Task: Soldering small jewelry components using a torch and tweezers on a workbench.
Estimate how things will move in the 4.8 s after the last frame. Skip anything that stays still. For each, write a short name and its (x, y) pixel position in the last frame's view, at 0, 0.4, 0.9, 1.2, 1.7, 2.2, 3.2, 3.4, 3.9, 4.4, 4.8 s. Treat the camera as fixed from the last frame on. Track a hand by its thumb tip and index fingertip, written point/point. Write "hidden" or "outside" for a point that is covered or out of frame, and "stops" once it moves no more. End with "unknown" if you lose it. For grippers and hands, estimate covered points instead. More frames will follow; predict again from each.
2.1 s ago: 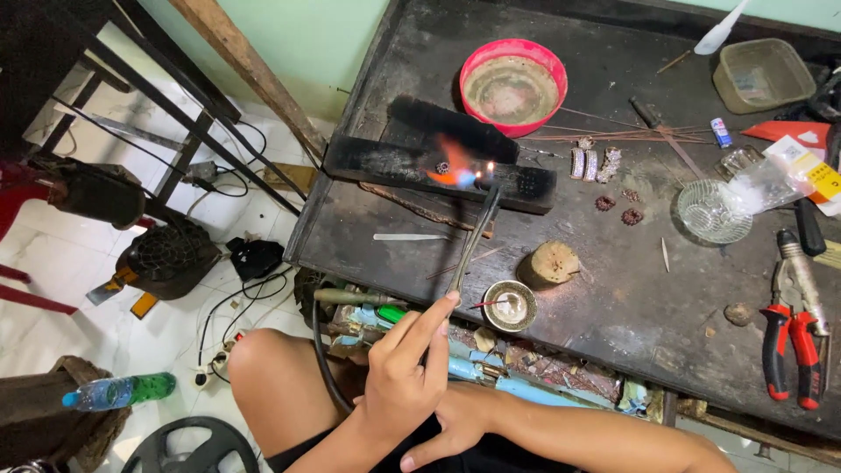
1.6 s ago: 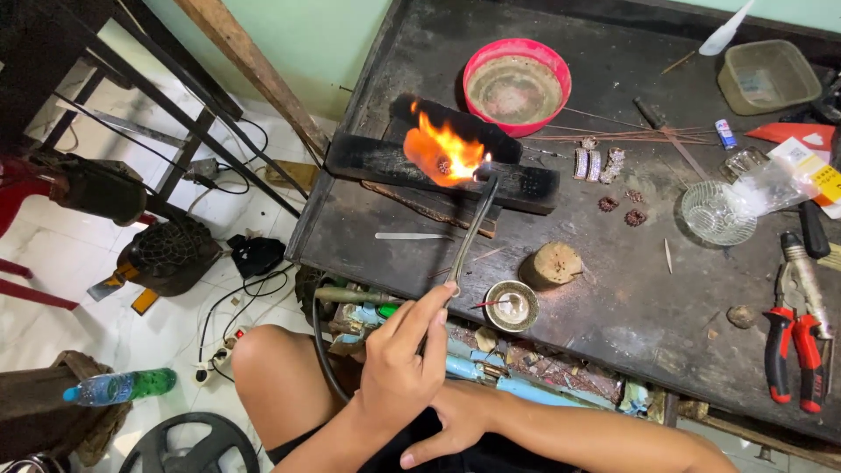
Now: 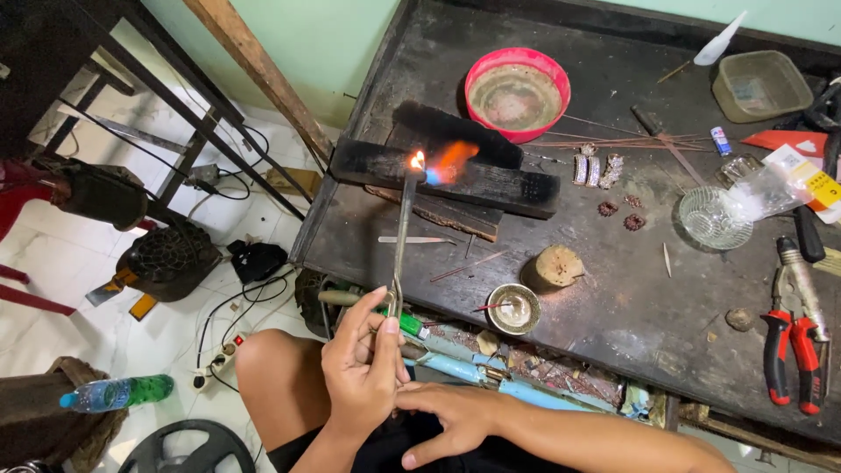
metal gas torch: (398, 269) (411, 277) (472, 277) (470, 268) (405, 234) (370, 258) (430, 284) (460, 282) (477, 283) (444, 290) (397, 276)
left hand: (391, 325)/(385, 293) (403, 330)/(399, 302) (446, 336)/(464, 307) (450, 325)/(461, 298) (393, 277)/(395, 237) (363, 305)/(356, 269) (415, 332)/(415, 307) (437, 336)/(452, 308) (449, 336)/(473, 309) (429, 344)/(432, 320) (391, 329)/(383, 301)
right hand: (407, 461)/(372, 414) (407, 461)/(378, 414) (409, 469)/(363, 413) (415, 463)/(382, 419) (413, 461)/(373, 388) (408, 456)/(364, 389) (414, 468)/(380, 405) (411, 472)/(364, 403) outside/(362, 408) outside/(368, 416) (410, 468)/(374, 409)

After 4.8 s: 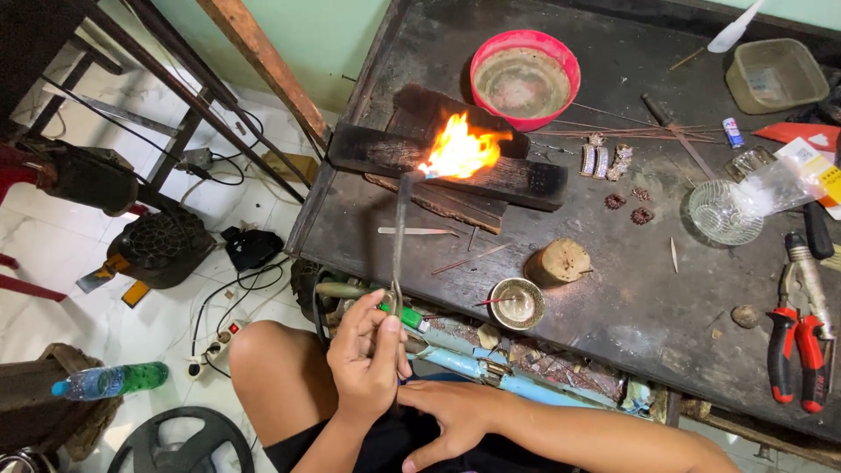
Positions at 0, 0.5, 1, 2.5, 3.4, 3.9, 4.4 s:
metal gas torch: (397, 269) (379, 258) (347, 240) (409, 245) (399, 256) (454, 263) (458, 267)
left hand: (391, 323)/(383, 295) (373, 303)/(367, 275) (338, 268)/(332, 234) (401, 285)/(396, 253) (390, 297)/(386, 268) (434, 306)/(450, 288) (434, 311)/(460, 290)
right hand: (409, 465)/(372, 404) (411, 461)/(379, 387) (412, 458)/(363, 386) (419, 466)/(385, 390) (415, 468)/(376, 395) (417, 468)/(386, 398) (419, 469)/(384, 396)

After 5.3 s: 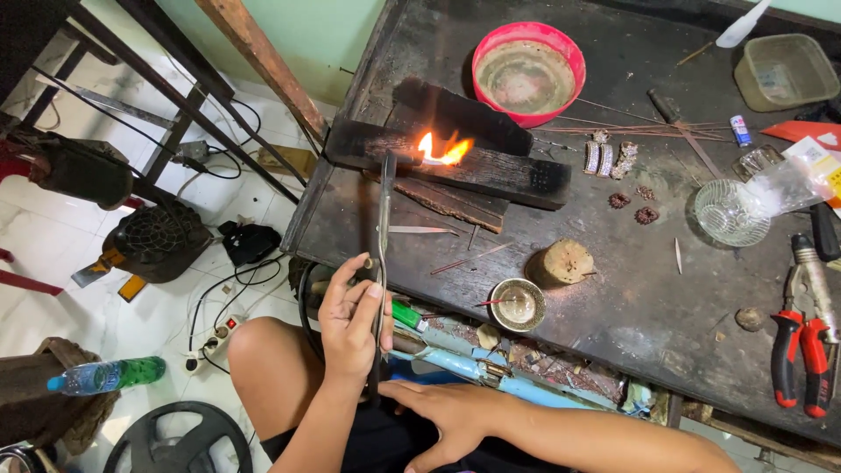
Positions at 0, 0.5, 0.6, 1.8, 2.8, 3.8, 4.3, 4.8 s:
metal gas torch: (381, 252) (383, 253) (386, 254) (384, 249) (399, 247) (268, 141) (293, 181) hidden
left hand: (375, 289)/(371, 260) (376, 293)/(369, 258) (378, 294)/(372, 259) (375, 285)/(371, 250) (392, 284)/(388, 252) (262, 156)/(285, 157) (304, 181)/(307, 179) (367, 387)/(345, 358)
right hand: (412, 466)/(377, 384) (412, 466)/(378, 384) (413, 467)/(377, 384) (414, 467)/(374, 385) outside/(377, 394) (398, 424)/(419, 411) (388, 429)/(402, 412) (387, 425)/(402, 412)

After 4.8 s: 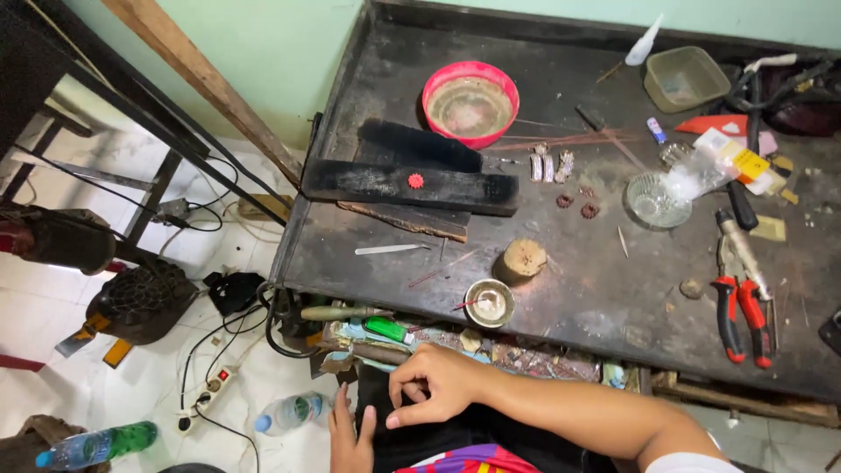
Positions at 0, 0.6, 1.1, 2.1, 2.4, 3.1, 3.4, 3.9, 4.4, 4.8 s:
steel tweezers: (390, 248) (390, 248) (390, 248) (390, 248) (390, 248) (400, 244) (396, 243) (390, 187) (393, 192) (422, 203)
small round jewelry piece: (415, 181) (415, 181) (415, 181) (415, 181) (415, 181) (415, 181) (415, 181) (414, 176) (417, 178) (459, 195)
light blue tool drawer: (481, 355) (481, 355) (481, 355) (481, 355) (481, 355) (478, 356) (479, 364) (481, 384) stops
left hand: (368, 408)/(344, 384) (301, 272)/(353, 209) (359, 319)/(487, 218) (414, 389)/(631, 298) (442, 400)/(627, 308) (394, 262)/(399, 244) (375, 246)/(382, 250) (378, 193)/(383, 187) (381, 198)/(387, 189) (411, 206)/(418, 206)
right hand: (387, 423)/(400, 411) (387, 415)/(401, 406) (399, 415)/(411, 399) (394, 410)/(406, 404) (394, 409)/(407, 404) (453, 393)/(451, 357) (491, 396)/(488, 371) (472, 459)/(469, 449) (475, 450)/(467, 411) (457, 402)/(448, 369)

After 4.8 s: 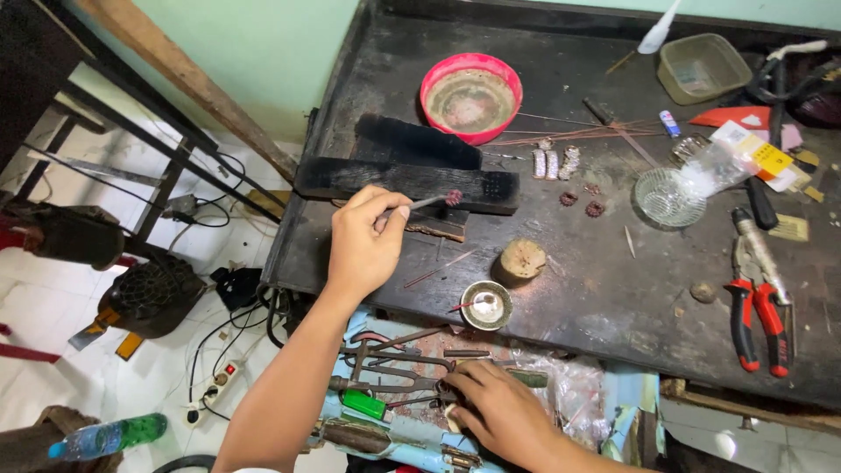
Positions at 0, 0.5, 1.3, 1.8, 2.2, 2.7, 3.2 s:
steel tweezers: (415, 205) (447, 232) (411, 227) (420, 228) (424, 227) (431, 225) (618, 182)
small round jewelry piece: (453, 197) (491, 226) (454, 214) (458, 219) (449, 218) (458, 216) (642, 200)
dark metal hand tool: hidden (452, 389) (504, 370) (577, 385) (571, 380) stops
left hand: (403, 208)/(411, 208) (438, 235)/(445, 235) (400, 232)/(409, 230) (410, 235)/(418, 235) (411, 233)/(419, 224) (417, 232)/(428, 223) (615, 178)/(610, 177)
right hand: (452, 410)/(444, 375) (457, 401)/(446, 387) (517, 393)/(508, 380) (586, 401)/(584, 385) (595, 396)/(592, 387) stops

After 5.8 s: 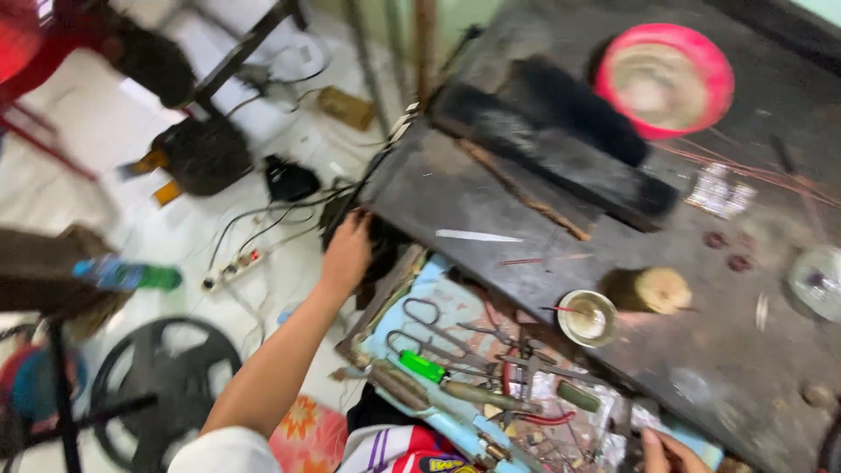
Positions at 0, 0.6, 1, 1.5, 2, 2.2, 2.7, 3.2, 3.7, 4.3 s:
clear plastic bottle with blue cap: hidden hidden hidden (325, 320) (325, 320) (325, 320) (306, 322) (466, 374) (430, 317) (326, 338)
left hand: (365, 243)/(373, 213) (360, 234)/(353, 220) (358, 234)/(346, 233) (342, 207)/(344, 224) (364, 225)/(360, 197) (318, 295)/(300, 274) (295, 309)/(282, 300) (400, 329)/(392, 243) (384, 319)/(369, 232) (321, 351)/(338, 271)

